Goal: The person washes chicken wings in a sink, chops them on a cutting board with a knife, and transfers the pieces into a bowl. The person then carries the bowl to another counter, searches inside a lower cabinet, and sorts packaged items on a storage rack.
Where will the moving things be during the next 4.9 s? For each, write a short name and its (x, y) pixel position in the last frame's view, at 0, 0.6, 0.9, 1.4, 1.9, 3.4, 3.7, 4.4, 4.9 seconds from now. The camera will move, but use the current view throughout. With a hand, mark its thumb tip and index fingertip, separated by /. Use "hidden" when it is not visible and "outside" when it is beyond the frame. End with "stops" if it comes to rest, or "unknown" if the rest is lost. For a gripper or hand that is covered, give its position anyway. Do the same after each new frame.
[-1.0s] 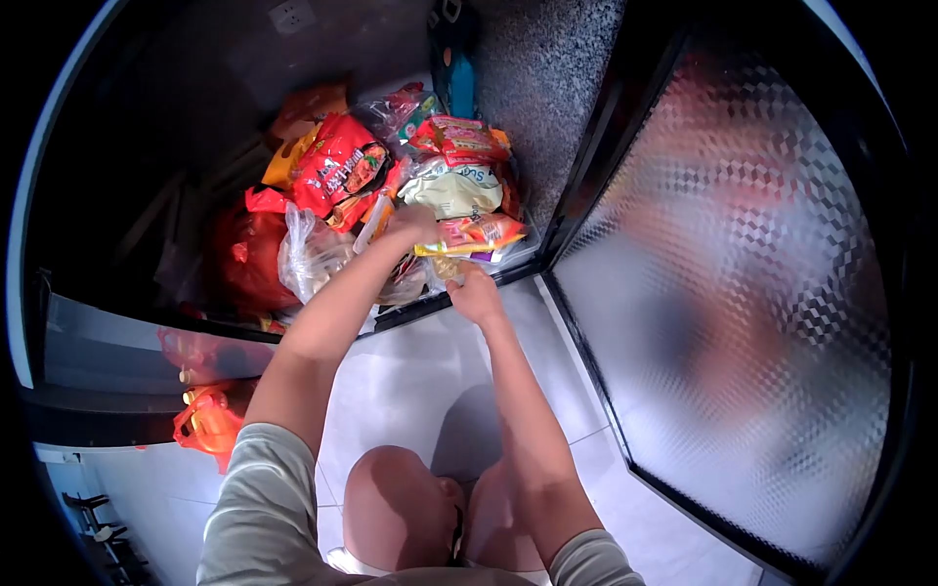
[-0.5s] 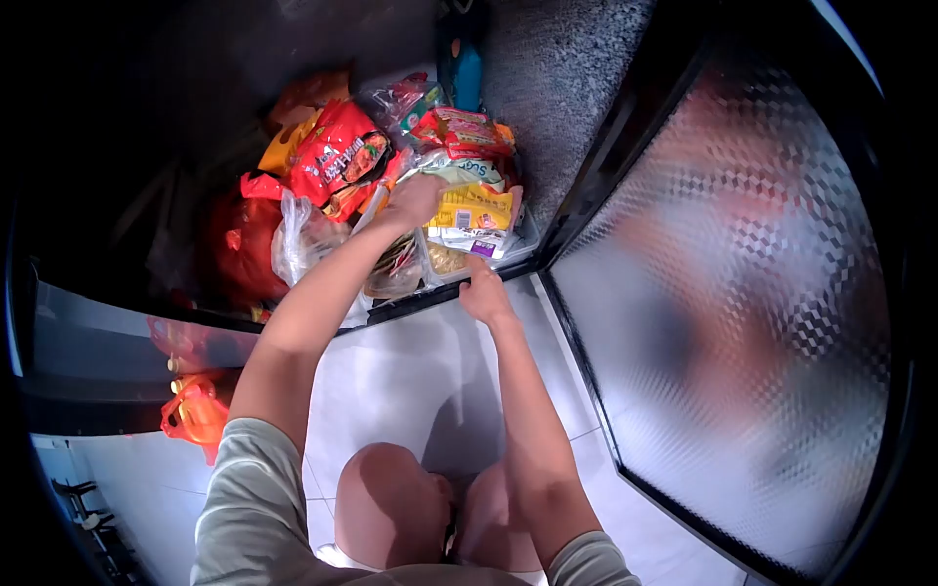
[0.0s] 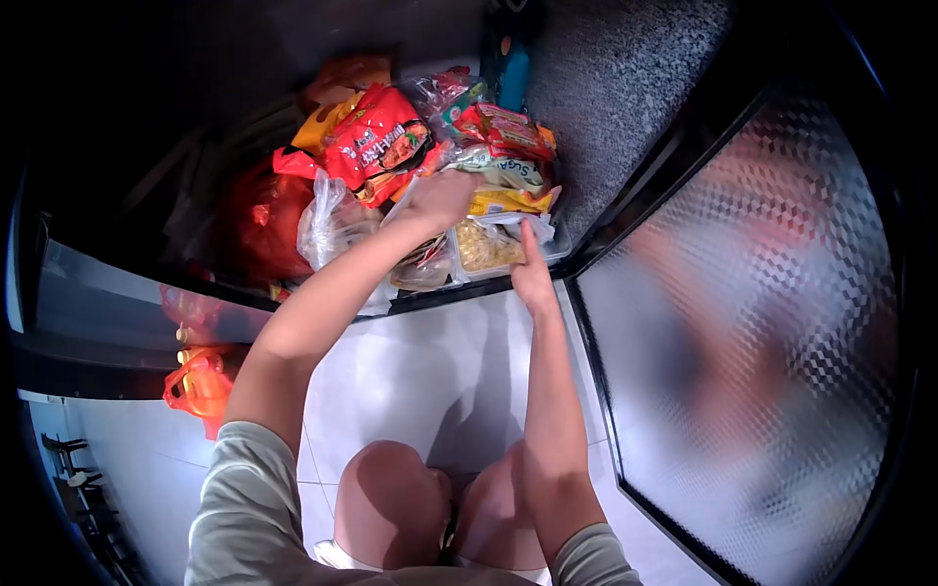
yellow and orange snack packet: (509, 201) (500, 232) (489, 240) (489, 240) (489, 240) (489, 240) (489, 240) hidden hidden
white and purple flat packet: (513, 223) (513, 257) (500, 257) hidden hidden hidden hidden hidden hidden
left hand: (462, 193)/(481, 179) (470, 259)/(481, 226) (445, 279)/(430, 234) (268, 304)/(267, 275) (216, 308)/(219, 284) unknown
right hand: (515, 267)/(527, 221) (504, 286)/(502, 262) (477, 295)/(479, 270) (330, 259)/(326, 216) (277, 280)/(270, 245) unknown

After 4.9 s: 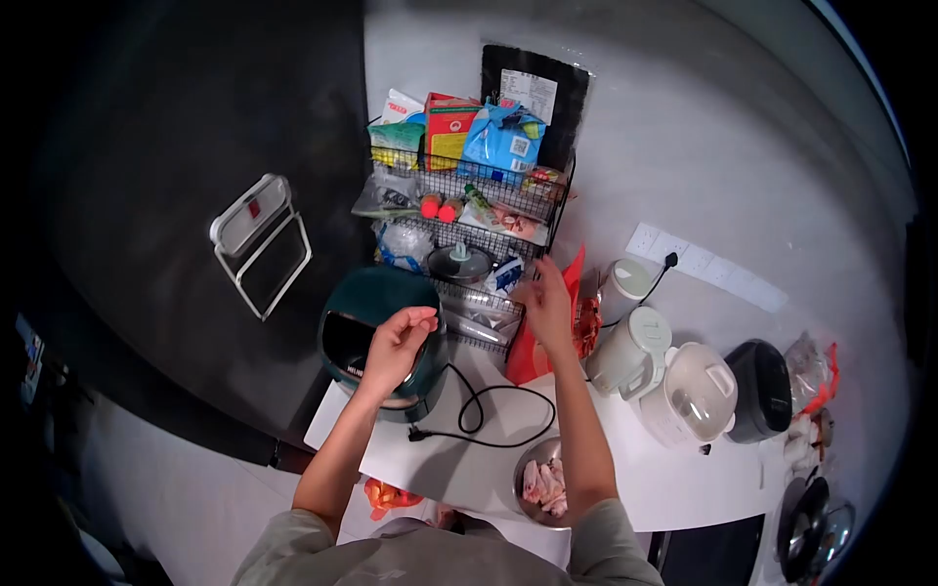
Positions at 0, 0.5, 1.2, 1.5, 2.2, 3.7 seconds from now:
black seaweed packet with white label: (533, 103) (533, 103) (533, 97) (585, 44) (523, 91) (530, 109)
tall red food bag: (533, 337) (533, 337) (533, 337) (533, 337) (533, 337) (551, 324)
left hand: (427, 322)/(434, 313) (458, 231)/(461, 222) (527, 147)/(479, 111) (514, 147)/(476, 114) (512, 153)/(475, 119) (525, 348)/(528, 324)
right hand: (533, 290)/(537, 263) (522, 246)/(522, 230) (570, 131)/(578, 125) (610, 86)/(617, 86) (562, 115)/(570, 106) (571, 274)/(585, 257)

